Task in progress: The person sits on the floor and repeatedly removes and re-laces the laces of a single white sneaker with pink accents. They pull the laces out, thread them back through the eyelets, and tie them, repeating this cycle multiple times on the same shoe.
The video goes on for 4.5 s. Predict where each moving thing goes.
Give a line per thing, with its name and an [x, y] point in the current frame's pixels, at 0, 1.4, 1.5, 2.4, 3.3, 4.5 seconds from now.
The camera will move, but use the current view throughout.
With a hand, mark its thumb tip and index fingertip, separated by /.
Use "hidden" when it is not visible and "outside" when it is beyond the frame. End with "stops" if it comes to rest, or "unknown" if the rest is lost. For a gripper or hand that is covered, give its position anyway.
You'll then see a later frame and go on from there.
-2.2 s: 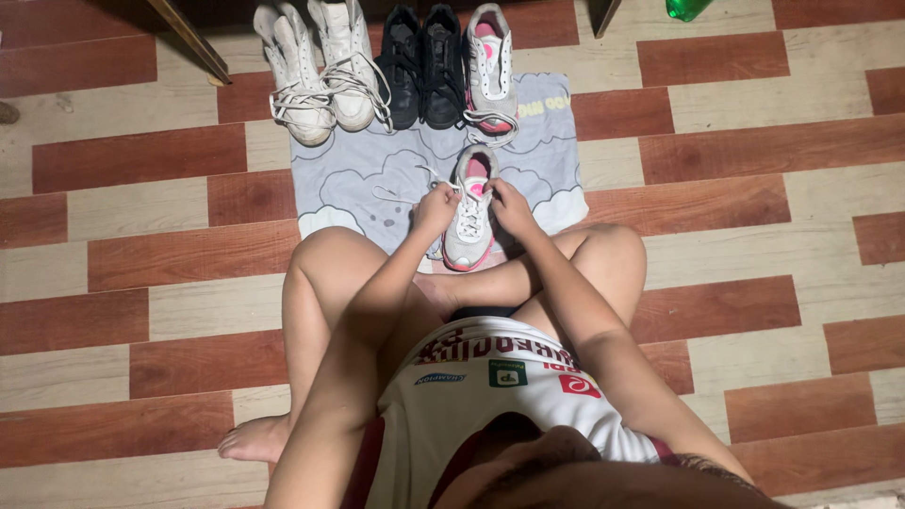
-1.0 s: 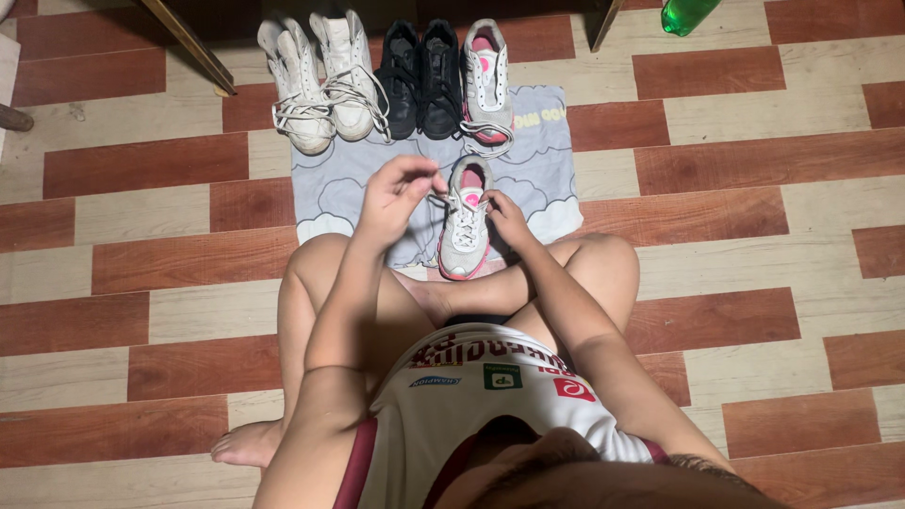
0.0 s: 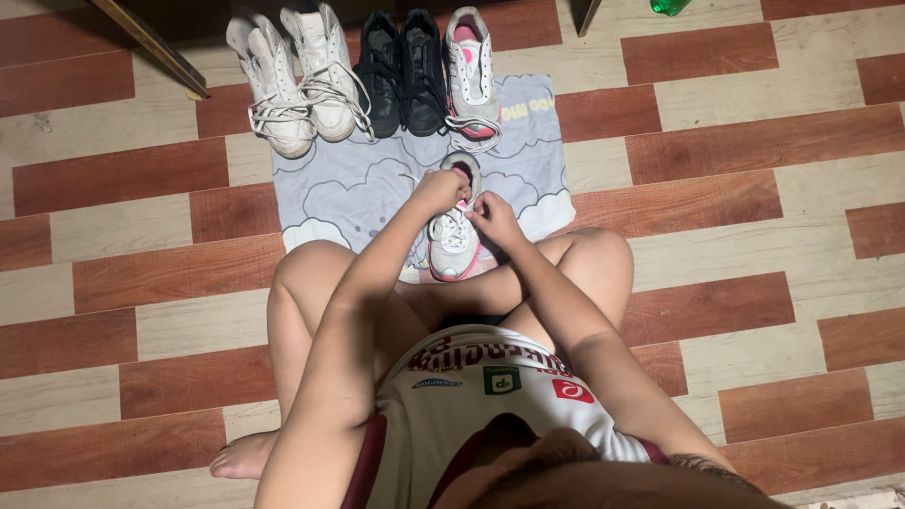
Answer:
white shoelace: [452, 223] [505, 203] [501, 205] [458, 228] [466, 217] [466, 207]
left hand: [464, 194]/[465, 195] [471, 185]/[473, 176] [472, 189]/[473, 181] [468, 195]/[463, 195] [464, 187]/[464, 183] [458, 174]/[458, 176]
right hand: [467, 215]/[481, 208] [572, 186]/[561, 201] [559, 188]/[548, 201] [470, 199]/[473, 212] [488, 193]/[486, 200] [477, 201]/[478, 209]

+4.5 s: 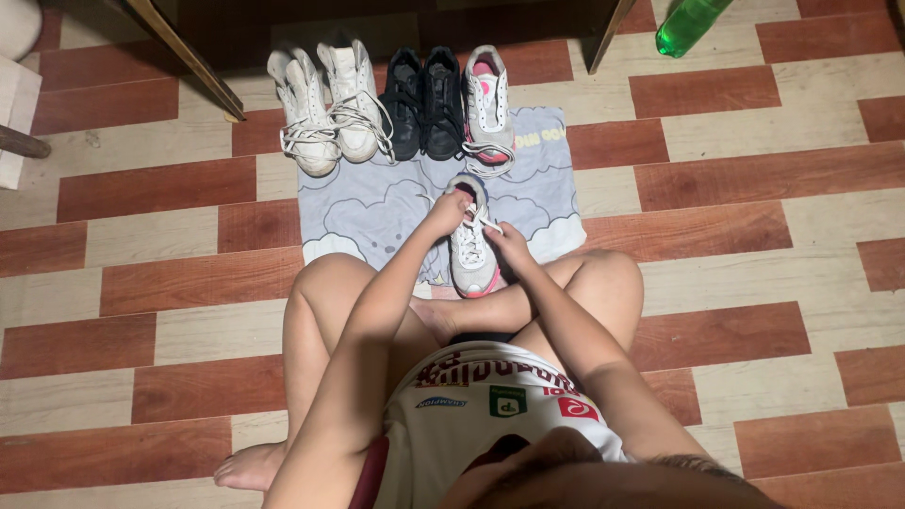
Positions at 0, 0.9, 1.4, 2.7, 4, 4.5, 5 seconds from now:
left hand: [470, 198]/[470, 201] [477, 206]/[477, 202] [472, 210]/[470, 207] [479, 218]/[478, 215] [470, 252]/[478, 256] [466, 243]/[463, 234] [459, 243]/[457, 240]
right hand: [488, 225]/[488, 233] [512, 214]/[507, 219] [458, 269]/[488, 243] [457, 280]/[486, 249] [484, 233]/[476, 234] [484, 231]/[490, 248] [481, 252]/[481, 237]

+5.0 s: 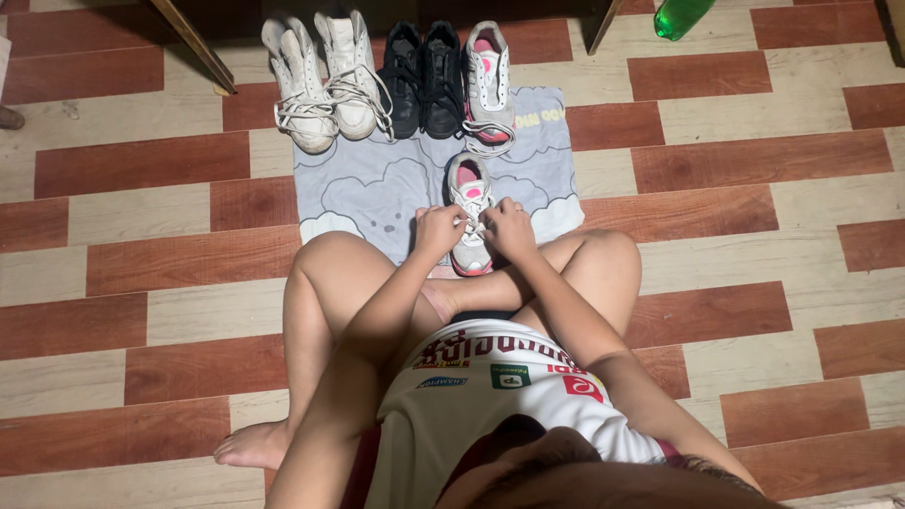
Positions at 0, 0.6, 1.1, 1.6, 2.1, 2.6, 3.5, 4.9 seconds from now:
white shoelace: [472, 216] [473, 215] [474, 218] [473, 208] [470, 215] [472, 209] [477, 199] [478, 208]
left hand: [465, 223]/[462, 220] [472, 234]/[471, 227] [453, 217]/[463, 207] [416, 210]/[423, 199] [458, 211]/[452, 210] [457, 198]/[453, 198] [470, 192]/[478, 187] [475, 207]/[475, 198]
right hand: [486, 232]/[487, 217] [479, 238]/[477, 220] [492, 222]/[495, 216] [532, 198]/[540, 198] [476, 213]/[489, 205] [492, 198]/[487, 206] [481, 192]/[483, 194] [483, 219]/[477, 202]

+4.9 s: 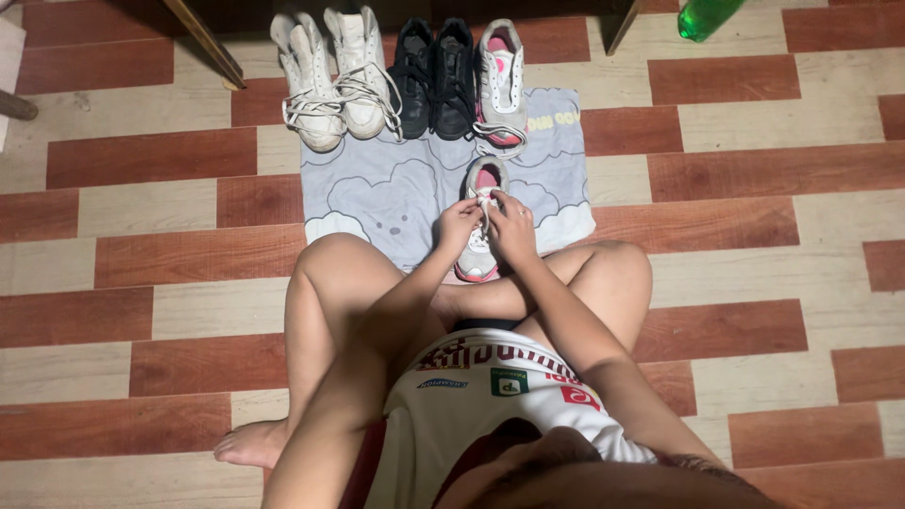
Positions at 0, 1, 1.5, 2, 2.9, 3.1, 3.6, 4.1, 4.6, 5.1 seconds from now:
white sneaker with pink accents: [481, 222] [494, 210] [522, 141] [589, 28] [577, 42] stops
white sneaker with pink accents: [501, 85] [501, 85] [501, 85] [501, 85] [500, 111] [513, 132] [487, 181] [489, 189] [491, 185] [491, 178]
white shoelace: [485, 209] [579, 36] stops
white shoelace: [499, 139] [499, 139] [499, 139] [499, 139] [499, 139] [499, 139] [522, 155] [549, 166] [523, 187] [524, 185]
left hand: [483, 208]/[483, 198] [476, 202]/[477, 189] [507, 157]/[504, 159] [591, 25]/[590, 27] [528, 78]/[511, 77] [528, 89]/[511, 92] [505, 150]/[491, 148] [508, 170]/[499, 166] [486, 172]/[487, 162] [497, 165]/[487, 154]
right hand: [490, 220]/[485, 203] [547, 158]/[540, 170] [553, 148]/[551, 152] [610, 158]/[601, 153] [594, 160]/[586, 158] [573, 159]/[560, 167] [513, 191]/[517, 184] [548, 155]/[550, 159] [492, 199]/[517, 180] [507, 195]/[515, 178]

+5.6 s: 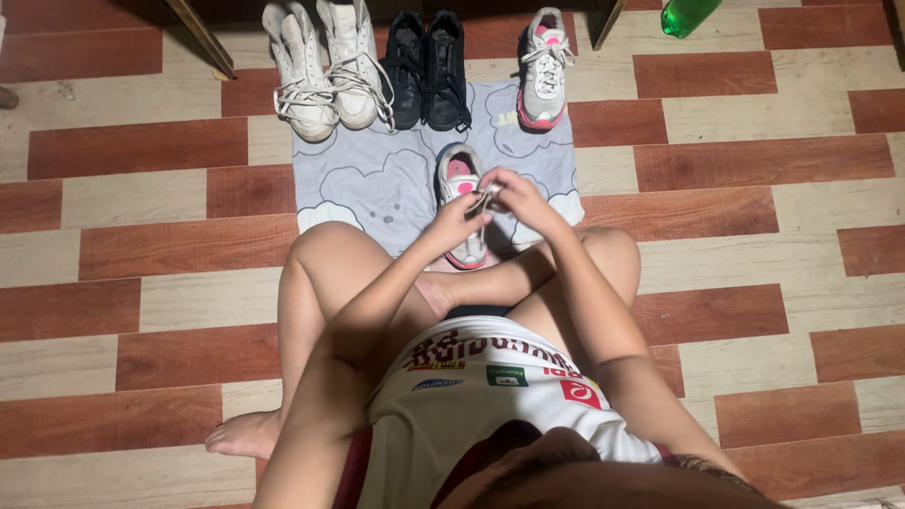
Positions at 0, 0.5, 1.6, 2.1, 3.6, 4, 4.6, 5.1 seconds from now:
white sneaker with pink accents: [461, 205] [461, 205] [474, 215] [480, 209] stops
white shoelace: [484, 199] [479, 179] [548, 215] [550, 214] [543, 208] stops
left hand: [489, 217]/[486, 199] [454, 188]/[461, 183] [481, 243]/[475, 224] [492, 249]/[485, 241] [479, 228]/[478, 224] [481, 246]/[481, 234] [485, 245]/[485, 226] [483, 241]/[491, 223]
right hand: [496, 194]/[486, 187] [506, 182]/[501, 162] [499, 220]/[501, 225] [519, 205]/[518, 216] [482, 224]/[485, 214] [491, 235]/[496, 235] [491, 240]/[498, 242] [487, 240]/[492, 244]

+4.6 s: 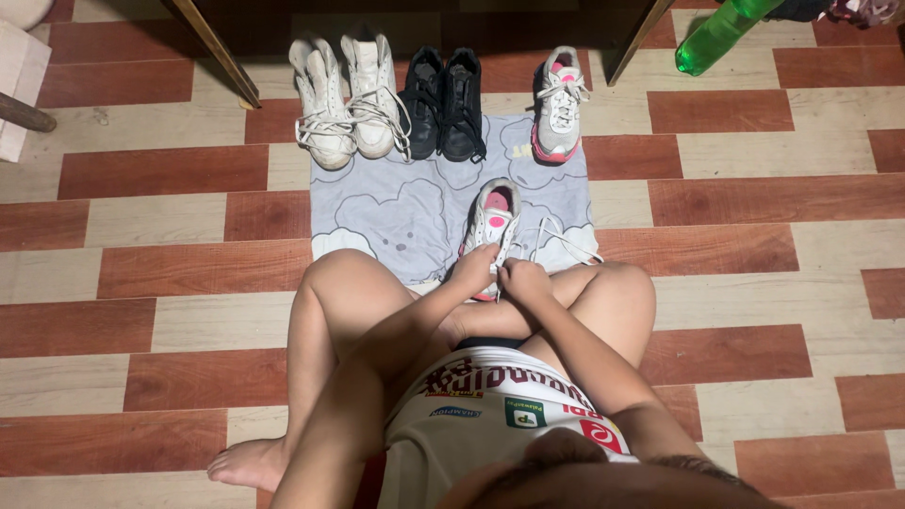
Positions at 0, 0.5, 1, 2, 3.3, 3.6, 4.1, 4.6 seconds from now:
left hand: [495, 273]/[495, 255] [493, 269]/[501, 251] [486, 261]/[491, 257] [489, 260]/[496, 256] [485, 237]/[485, 231] [492, 239]/[494, 231] [482, 257]/[467, 256] [474, 257]/[471, 267]
right hand: [501, 268]/[508, 270] [496, 268]/[501, 272] [492, 270]/[495, 273] [492, 267]/[504, 244] [497, 240]/[495, 233] [501, 240]/[504, 237] [488, 247]/[486, 246] [487, 259]/[485, 258]

